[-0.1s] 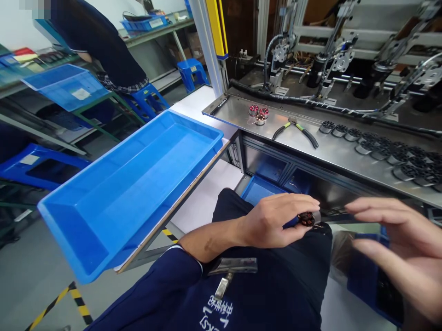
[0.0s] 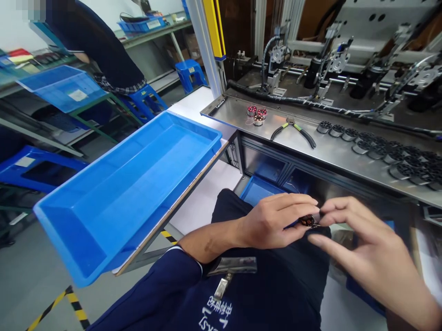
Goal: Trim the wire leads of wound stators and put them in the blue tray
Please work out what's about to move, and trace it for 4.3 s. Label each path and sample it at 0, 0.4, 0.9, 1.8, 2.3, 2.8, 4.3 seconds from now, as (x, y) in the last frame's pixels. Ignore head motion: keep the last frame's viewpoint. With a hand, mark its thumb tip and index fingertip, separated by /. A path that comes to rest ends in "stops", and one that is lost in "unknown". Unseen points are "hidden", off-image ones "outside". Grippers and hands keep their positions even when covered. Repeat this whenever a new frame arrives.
copper-wound stator: (309, 219) (307, 223) (307, 222) (280, 199) (262, 190) (266, 187) (283, 206)
black and green cutting pliers: (291, 128) (291, 128) (291, 128) (291, 128) (290, 126) (302, 254) (301, 242)
left hand: (307, 221)/(319, 214) (309, 234)/(322, 221) (311, 229)/(321, 219) (288, 216)/(289, 192) (270, 204)/(268, 181) (274, 202)/(274, 182) (293, 221)/(293, 202)
right hand: (315, 235)/(325, 231) (333, 221)/(336, 228) (327, 244)/(330, 234) (315, 179)/(318, 172) (298, 122)/(300, 127) (315, 261)/(307, 249) (299, 256)/(300, 228)

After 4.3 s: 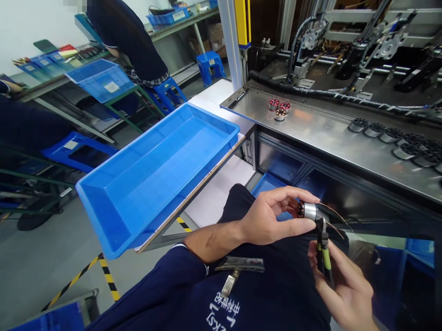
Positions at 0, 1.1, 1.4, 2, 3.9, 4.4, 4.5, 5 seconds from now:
copper-wound stator: (307, 211) (307, 219) (306, 219) (309, 217) (184, 136) (190, 113) (188, 113) (191, 115)
black and green cutting pliers: (323, 252) (323, 249) (325, 246) (331, 265) hidden hidden hidden (313, 118)
left hand: (319, 229)/(320, 207) (316, 231)/(321, 224) (315, 234)/(318, 225) (307, 233)/(319, 220) (183, 124)/(183, 125) (193, 111)/(188, 111) (193, 110)/(188, 110) (207, 92)/(202, 88)
right hand: (317, 265)/(322, 236) (316, 261)/(323, 234) (316, 262)/(324, 233) (325, 292)/(322, 251) unknown

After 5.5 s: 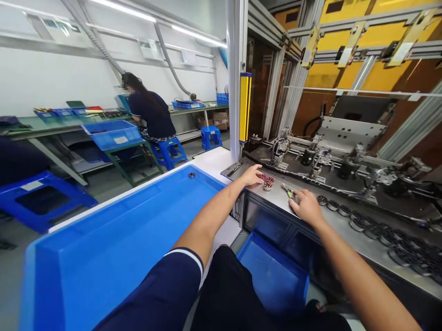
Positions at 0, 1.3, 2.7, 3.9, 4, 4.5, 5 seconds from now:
red-wound stator: (261, 177) (301, 299) (303, 288) (307, 295) (309, 299) (309, 302) (307, 298)
left hand: (267, 171)/(265, 169) outside/(304, 266) (311, 323)/(304, 260) (325, 328)/(317, 285) outside/(319, 288) outside/(318, 292) outside/(316, 291)
right hand: (288, 198)/(292, 193) (346, 321)/outside outside (324, 313)/(326, 325) (322, 319)/(327, 317) (318, 313)/(326, 303) (317, 316)/(321, 302)

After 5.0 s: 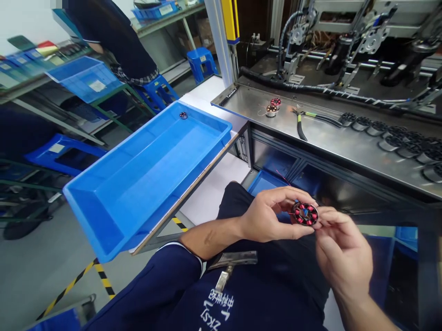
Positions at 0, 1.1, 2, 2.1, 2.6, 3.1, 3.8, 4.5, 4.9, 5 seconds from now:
red-wound stator: (305, 214) (312, 219) (319, 225) (323, 226) (330, 226) (330, 215) (327, 221) (331, 221) (329, 220) (327, 217)
left hand: (316, 239)/(316, 208) (319, 243)/(326, 212) (336, 263)/(335, 224) (338, 271)/(337, 221) (349, 262)/(338, 208) (323, 228)/(338, 209) (321, 228)/(325, 217) (326, 225)/(333, 217) (328, 230)/(329, 208) (328, 232)/(327, 206)
right hand: (312, 227)/(320, 217) (326, 232)/(330, 234) unknown

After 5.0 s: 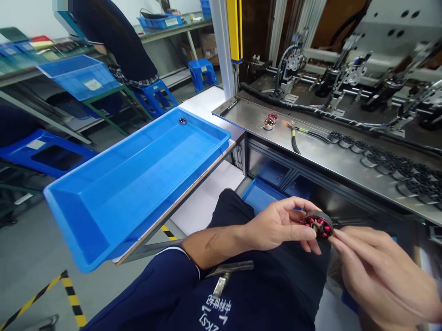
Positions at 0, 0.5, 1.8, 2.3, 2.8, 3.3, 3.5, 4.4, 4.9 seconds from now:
red-wound stator: (318, 225) (318, 246) (324, 216) (317, 215) (316, 214) (326, 227) (320, 228) (311, 222) (308, 225)
left hand: (319, 239)/(318, 216) (311, 227)/(325, 252) (315, 215)/(331, 218) (328, 234)/(315, 206) (318, 241)/(309, 218) (326, 265)/(326, 206) (337, 261)/(332, 218) (307, 219)/(324, 216) (307, 227)/(323, 221)
right hand: (331, 241)/(322, 237) (337, 250)/(330, 244) (355, 224)/(353, 231) (348, 218)/(351, 229) (344, 226)/(308, 229) (311, 233)/(331, 216) (314, 238)/(340, 219) (321, 229)/(321, 231) (316, 224)/(321, 236)

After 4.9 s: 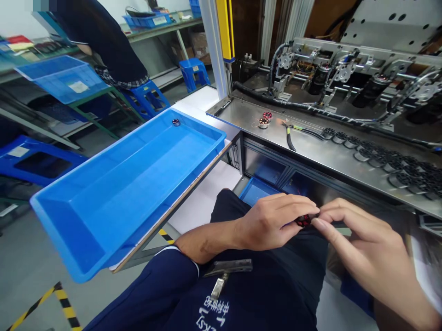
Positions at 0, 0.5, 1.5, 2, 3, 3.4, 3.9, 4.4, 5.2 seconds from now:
red-wound stator: (306, 220) (304, 223) (294, 210) (265, 192) (287, 203) (283, 205) (286, 210) (289, 213) (289, 216)
black and green cutting pliers: (294, 131) (294, 131) (294, 131) (291, 130) (303, 234) (297, 239) (302, 241) (304, 238) (310, 229)
left hand: (305, 222)/(320, 215) (309, 231)/(322, 219) (304, 231)/(307, 203) (271, 211)/(270, 199) (295, 216)/(295, 204) (290, 218)/(291, 207) (294, 226)/(293, 214) (296, 233)/(298, 203) (299, 241)/(296, 221)
right hand: (314, 219)/(319, 230) (317, 239)/(317, 231) (335, 209)/(340, 193) (283, 140)/(295, 129) (295, 249)/(299, 222) (294, 248)/(295, 222) (299, 250)/(301, 224) (301, 248)/(301, 223) (304, 244)/(307, 217)

